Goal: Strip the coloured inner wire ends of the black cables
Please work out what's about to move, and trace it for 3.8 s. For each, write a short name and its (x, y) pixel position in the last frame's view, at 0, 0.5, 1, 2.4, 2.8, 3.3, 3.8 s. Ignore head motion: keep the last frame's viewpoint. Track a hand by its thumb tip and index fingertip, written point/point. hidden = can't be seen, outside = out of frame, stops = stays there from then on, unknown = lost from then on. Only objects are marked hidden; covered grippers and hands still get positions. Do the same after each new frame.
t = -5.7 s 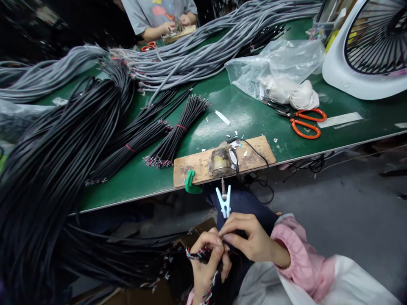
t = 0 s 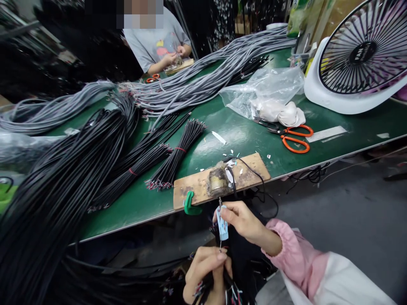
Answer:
bunch of black cables with coloured wire ends: (219, 286) (226, 273) (224, 282) (225, 292) (236, 301) (232, 303) (232, 302)
left hand: (223, 256)/(225, 257) (227, 247)/(230, 247) (228, 256)/(232, 257) (229, 260)/(231, 260) (242, 256)/(242, 264) (231, 264)/(234, 276) (230, 264)/(236, 275)
right hand: (221, 209)/(215, 224) (226, 207)/(215, 227) (232, 218)/(224, 235) (232, 233)/(227, 243) (218, 280)/(217, 271) (230, 254)/(227, 261) (230, 255)/(228, 259)

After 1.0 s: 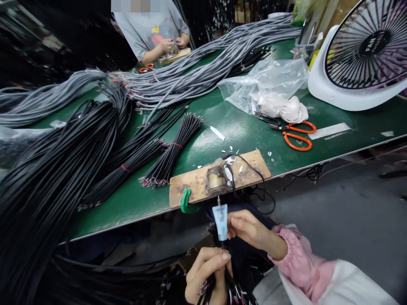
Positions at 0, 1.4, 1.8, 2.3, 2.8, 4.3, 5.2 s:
bunch of black cables with coloured wire ends: (223, 285) (224, 294) (235, 301) (231, 302) (231, 302) (224, 298) (222, 304)
left hand: (226, 257)/(231, 258) (228, 260)/(230, 261) (240, 256)/(240, 262) (229, 263)/(233, 274) (228, 263)/(234, 274) (220, 258)/(228, 269) (228, 268)/(233, 274)
right hand: (231, 218)/(223, 234) (230, 232)/(225, 242) (216, 282)/(215, 271) (228, 254)/(226, 260) (229, 255)/(227, 259) (226, 252)/(224, 256) (228, 263)/(230, 265)

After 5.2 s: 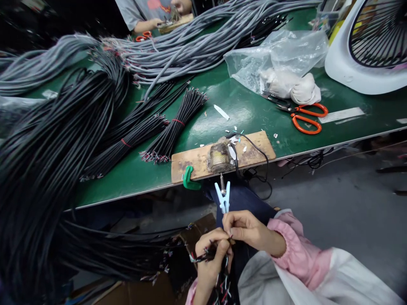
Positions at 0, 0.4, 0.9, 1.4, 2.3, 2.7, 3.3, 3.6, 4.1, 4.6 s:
bunch of black cables with coloured wire ends: (221, 268) (210, 262) (214, 242) (211, 250) (225, 259) (225, 262) (228, 265) (225, 264) (219, 265) (217, 267)
left hand: (228, 239)/(232, 245) (223, 233)/(226, 236) (225, 217)/(226, 225) (227, 227)/(229, 234) (228, 231)/(232, 244) (229, 235)/(230, 244) (231, 235)/(232, 246) (230, 236)/(234, 249) (224, 237)/(225, 249) (220, 239)/(224, 250)
right hand: (229, 234)/(230, 236) (229, 187)/(214, 206) (225, 186)/(219, 204) (231, 197)/(225, 210) (225, 224)/(228, 233) (226, 227)/(230, 232) (228, 228)/(228, 232) (227, 233)/(228, 235) (225, 232)/(227, 238) (226, 231)/(224, 229)

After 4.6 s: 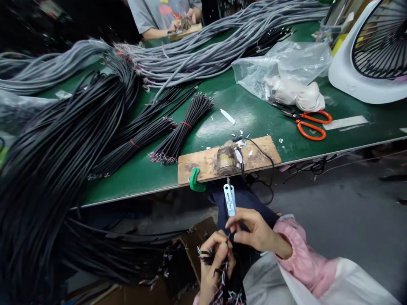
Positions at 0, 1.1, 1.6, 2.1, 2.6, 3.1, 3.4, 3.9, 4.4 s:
bunch of black cables with coloured wire ends: (221, 271) (219, 244) (219, 245) (223, 259) (219, 258) (222, 260) (227, 263) (234, 251) (234, 250)
left hand: (225, 242)/(227, 254) (231, 223)/(232, 228) (231, 223)/(233, 232) (234, 232)/(234, 244) (228, 230)/(229, 236) (229, 232)/(227, 227) (232, 236)/(236, 238) (234, 225)/(236, 227) (233, 225)/(238, 226)
right hand: (231, 234)/(228, 233) (228, 187)/(220, 205) (241, 184)/(224, 207) (237, 229)/(232, 230) (232, 230)/(225, 223) (234, 231)/(232, 233) (235, 204)/(227, 211) (234, 188)/(221, 207) (232, 188)/(223, 208)

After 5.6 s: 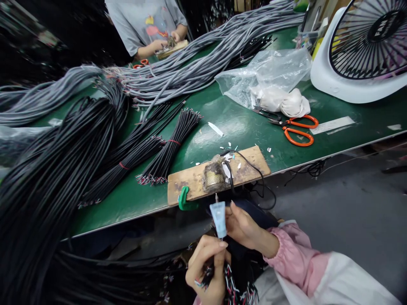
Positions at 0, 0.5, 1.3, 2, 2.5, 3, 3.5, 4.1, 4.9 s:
bunch of black cables with coloured wire ends: (225, 278) (225, 293) outside (236, 300) (229, 298) (228, 297) (226, 296) (218, 293) (214, 292)
left hand: (223, 245)/(227, 247) (225, 259)/(223, 261) (233, 256)/(235, 256) (240, 255)/(238, 265) (233, 259)/(234, 268) (231, 258)/(232, 267) (231, 260)/(229, 271) (224, 255)/(225, 265) (220, 258)/(225, 266)
right hand: (231, 202)/(217, 224) (226, 247)/(221, 253) (237, 267)/(240, 275) (226, 255)/(229, 261) (230, 250)/(230, 254) (232, 248)/(230, 255) (225, 252)/(226, 255) (223, 244)/(225, 248) (226, 244)/(222, 249)

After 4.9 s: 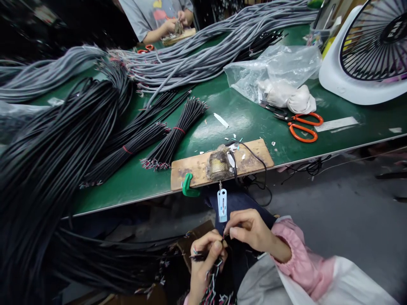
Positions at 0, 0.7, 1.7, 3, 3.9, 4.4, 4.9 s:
bunch of black cables with coloured wire ends: (213, 273) (214, 270) (206, 261) (207, 249) (222, 274) (215, 271) (216, 272)
left hand: (220, 242)/(224, 251) (219, 235)/(223, 250) (220, 236)/(221, 244) (222, 226)/(222, 233) (238, 244)/(229, 248) (224, 240)/(227, 248) (225, 237)/(227, 247)
right hand: (227, 230)/(222, 235) (221, 234)/(220, 233) (228, 230)/(225, 235) (224, 235)/(217, 215) (214, 248)/(215, 244) (225, 241)/(224, 239) (225, 229)/(227, 227)

